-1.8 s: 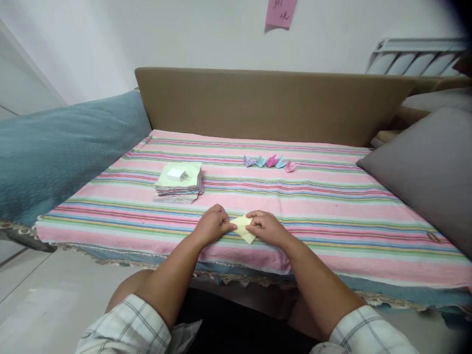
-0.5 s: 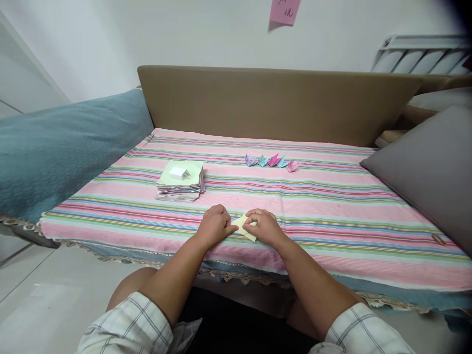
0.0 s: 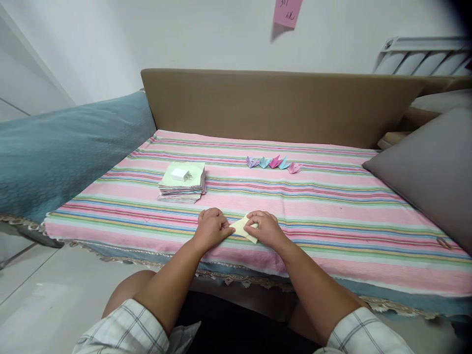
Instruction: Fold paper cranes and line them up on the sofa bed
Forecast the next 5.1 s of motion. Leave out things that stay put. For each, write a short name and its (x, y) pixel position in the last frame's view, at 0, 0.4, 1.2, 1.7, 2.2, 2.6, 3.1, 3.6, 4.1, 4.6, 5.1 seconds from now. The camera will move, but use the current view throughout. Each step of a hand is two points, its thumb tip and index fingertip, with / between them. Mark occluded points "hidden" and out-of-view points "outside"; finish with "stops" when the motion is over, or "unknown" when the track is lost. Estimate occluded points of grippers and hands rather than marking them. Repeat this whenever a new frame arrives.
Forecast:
left hand: (233, 230)/(227, 230) (232, 231)/(225, 230) (228, 230)/(226, 226) (227, 229)/(230, 227) (217, 226)/(227, 225) (238, 251)/(241, 233) (234, 253)/(236, 232) (231, 247)/(229, 232) (242, 256)/(247, 237) stops
right hand: (246, 228)/(246, 229) (246, 228)/(245, 229) (246, 228)/(245, 230) (245, 227)/(246, 230) (245, 228)/(246, 230) (245, 228)/(246, 229) (245, 228)/(246, 230) (246, 228)/(246, 231) (245, 227)/(246, 229) (253, 227)/(255, 230) (253, 229)/(254, 230)

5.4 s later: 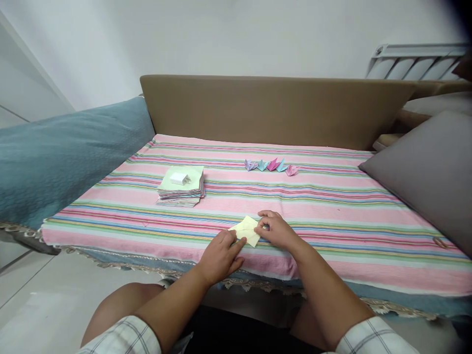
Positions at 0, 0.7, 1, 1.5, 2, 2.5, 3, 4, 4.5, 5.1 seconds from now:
right hand: (256, 229)/(258, 232) (261, 229)/(262, 231) (265, 231)/(262, 230) (266, 230)/(261, 230) (270, 228)/(264, 228) (263, 233)/(269, 234) (264, 235)/(260, 233) (266, 238)/(267, 234) (250, 260)/(247, 231) (252, 257)/(248, 234)

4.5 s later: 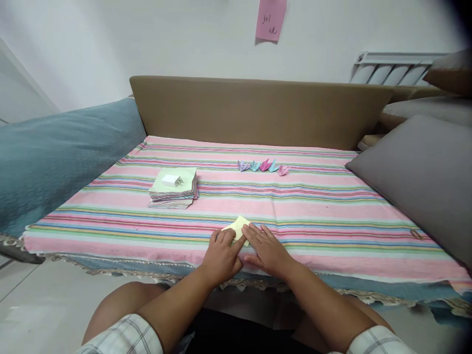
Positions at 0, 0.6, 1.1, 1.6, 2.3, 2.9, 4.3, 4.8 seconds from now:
left hand: (236, 257)/(247, 234) (234, 258)/(241, 241) (234, 257)/(241, 241) (236, 259)/(242, 242) (234, 257)/(241, 242) (235, 258)/(242, 240) (232, 259)/(239, 242) (230, 258)/(229, 237)
right hand: (243, 259)/(240, 230) (245, 257)/(242, 234) (264, 232)/(266, 224) (228, 255)/(231, 225) (246, 254)/(251, 226) (240, 261)/(240, 235) (232, 255)/(233, 227) (235, 247)/(232, 230)

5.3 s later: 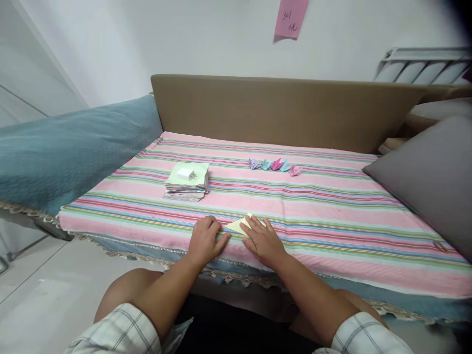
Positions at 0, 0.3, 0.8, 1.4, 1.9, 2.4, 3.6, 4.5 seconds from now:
left hand: (230, 235)/(225, 229) (238, 228)/(240, 224) (230, 224)/(228, 226) (238, 241)/(248, 233) (238, 243)/(250, 234) (245, 244)/(249, 236) (239, 241)/(250, 230) (243, 242)/(250, 233)
right hand: (243, 239)/(240, 224) (245, 233)/(240, 223) (244, 231)/(240, 224) (250, 229)/(248, 216) (271, 224)/(269, 209) (240, 243)/(239, 221) (250, 250)/(251, 228) (241, 242)/(242, 221)

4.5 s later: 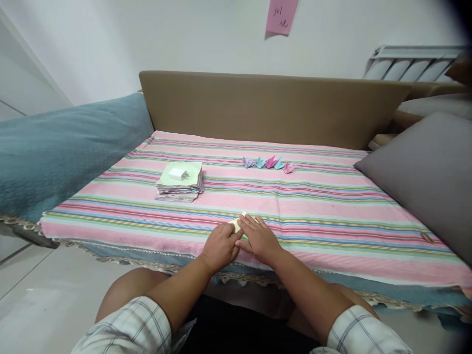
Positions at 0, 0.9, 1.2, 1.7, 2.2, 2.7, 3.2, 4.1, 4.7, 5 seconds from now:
left hand: (238, 243)/(245, 233) (232, 241)/(241, 233) (232, 243)/(243, 232) (234, 243)/(244, 232) (232, 241)/(242, 233) (226, 239)/(228, 230) (236, 238)/(240, 229) (247, 249)/(248, 229) (239, 248)/(242, 236) (232, 241)/(235, 233)
right hand: (235, 243)/(236, 221) (243, 229)/(240, 222) (252, 225)/(249, 221) (247, 237)/(240, 219) (240, 247)/(239, 223) (246, 246)/(246, 221) (247, 246)/(246, 221) (238, 255)/(238, 223) (241, 249)/(242, 223) (241, 250)/(242, 223)

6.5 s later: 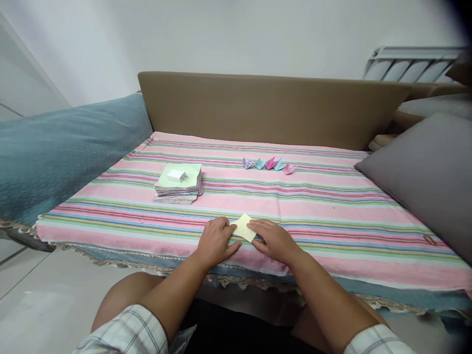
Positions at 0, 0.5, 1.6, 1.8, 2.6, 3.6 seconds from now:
left hand: (239, 243)/(237, 227) (237, 230)/(237, 224) (251, 245)/(250, 230) (254, 252)/(248, 234) (241, 238)/(243, 221) (240, 230)/(239, 226)
right hand: (253, 240)/(245, 226) (256, 224)/(247, 220) (260, 223)/(259, 213) (258, 230)/(257, 216) (265, 231)/(252, 224) (252, 230)/(250, 222)

